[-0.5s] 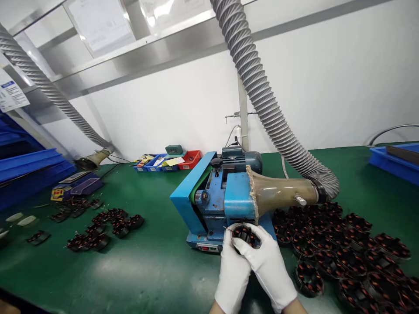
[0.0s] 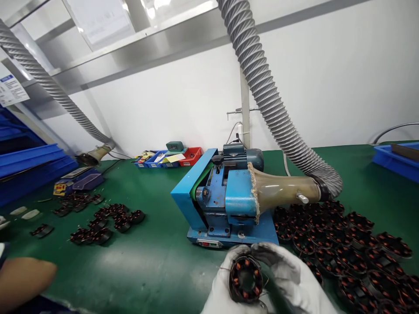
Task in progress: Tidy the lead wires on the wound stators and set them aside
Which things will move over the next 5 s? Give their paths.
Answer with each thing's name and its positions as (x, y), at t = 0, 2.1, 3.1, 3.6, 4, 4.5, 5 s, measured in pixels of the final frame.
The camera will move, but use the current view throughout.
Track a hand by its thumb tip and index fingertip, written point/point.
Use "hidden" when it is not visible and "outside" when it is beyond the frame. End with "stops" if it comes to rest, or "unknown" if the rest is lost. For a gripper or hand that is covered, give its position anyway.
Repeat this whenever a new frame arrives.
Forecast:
black stator with copper windings: (246, 278) (242, 251) (242, 247) (242, 258) (185, 281) hidden hidden
black stator with copper windings: (314, 273) (314, 273) (314, 273) (314, 273) (314, 273) (283, 290) (264, 283)
right hand: (268, 289)/(254, 251) (243, 248)/(246, 229) (238, 244)/(242, 232) (240, 256)/(244, 243) (284, 270)/(279, 256) (291, 312)/(287, 301) (270, 266)/(268, 264)

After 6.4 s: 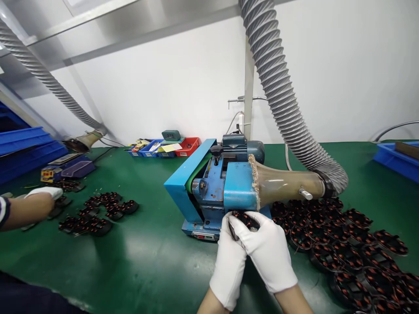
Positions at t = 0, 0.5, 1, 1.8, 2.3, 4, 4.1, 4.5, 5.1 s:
black stator with copper windings: (243, 223) (244, 227) (245, 268) (265, 298) (246, 245) (250, 298) (258, 300) (241, 259) (241, 229)
left hand: (246, 224)/(236, 214) (248, 232)/(236, 216) (253, 272)/(241, 244) (265, 313)/(264, 265) (250, 255)/(239, 228) unknown
right hand: (233, 215)/(236, 216) (236, 221)/(239, 218) (243, 279)/(244, 250) (256, 247)/(252, 247) (235, 251)/(238, 230) (276, 244)/(267, 236) (258, 250)/(257, 252) (261, 243)/(261, 226) (235, 224)/(240, 215)

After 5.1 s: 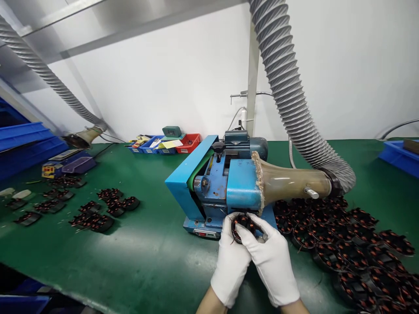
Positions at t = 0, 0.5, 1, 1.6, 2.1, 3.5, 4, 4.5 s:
black stator with copper windings: (245, 228) (218, 266) hidden hidden hidden hidden hidden hidden
black stator with copper windings: (304, 237) (304, 237) (304, 237) (282, 281) (262, 266) (251, 287) (247, 255) (244, 234)
left hand: (249, 231)/(242, 217) (207, 270)/(222, 252) unknown
right hand: (238, 222)/(242, 213) (238, 295)/(244, 256) (264, 275)/(260, 261) (279, 280)/(282, 281) (249, 279)/(251, 239) (305, 259)/(305, 292) (302, 230)/(296, 228) (234, 236)/(236, 221)

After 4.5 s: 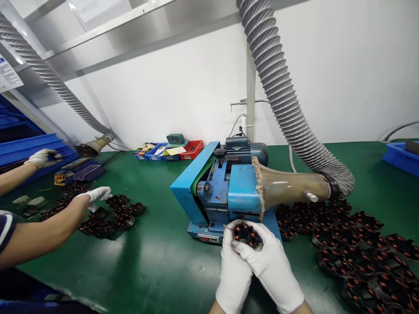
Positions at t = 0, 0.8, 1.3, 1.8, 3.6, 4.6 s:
black stator with copper windings: (245, 237) (251, 282) (253, 291) (262, 305) (245, 232) hidden
black stator with copper windings: (331, 260) (331, 260) (331, 260) (331, 260) (331, 260) (321, 261)
left hand: (247, 234)/(243, 223) (260, 307)/(249, 256) (266, 288)/(254, 261) outside/(265, 270) (249, 236)/(244, 218) (201, 256)/(185, 241)
right hand: (236, 240)/(238, 225) (258, 288)/(257, 262) (294, 299)/(271, 250) (287, 262)/(271, 245) (240, 226)/(242, 216) (316, 271)/(319, 264)

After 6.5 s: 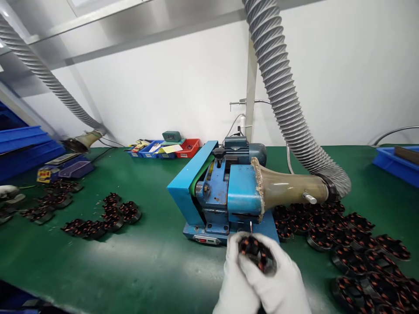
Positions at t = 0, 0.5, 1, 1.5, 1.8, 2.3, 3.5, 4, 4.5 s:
black stator with copper windings: (255, 254) (259, 288) (262, 305) (261, 290) (248, 240) (253, 252) (253, 290) (263, 306) (267, 313)
left hand: (253, 252)/(247, 232) outside/(256, 263) outside/(259, 272) (268, 302)/(259, 261) (247, 244)/(243, 227) unknown
right hand: (241, 250)/(247, 234) (290, 256)/(291, 279) (297, 239)/(290, 237) (286, 227)/(281, 224) (235, 248)/(240, 227) (242, 261)/(243, 235) (272, 290)/(284, 307) (270, 261)/(270, 266) (282, 247)/(280, 246)

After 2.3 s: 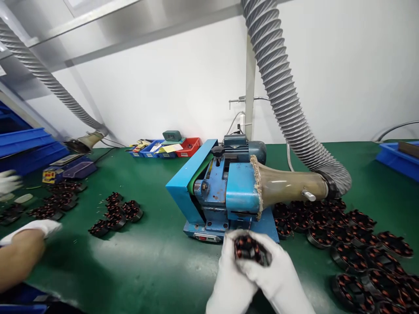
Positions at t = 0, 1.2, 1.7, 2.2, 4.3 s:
black stator with copper windings: (251, 250) (253, 290) (270, 311) hidden (152, 251)
right hand: (241, 258)/(242, 234) (269, 288)/(282, 305) (268, 259)/(268, 264) (280, 245)/(277, 244) (291, 242)/(285, 226)

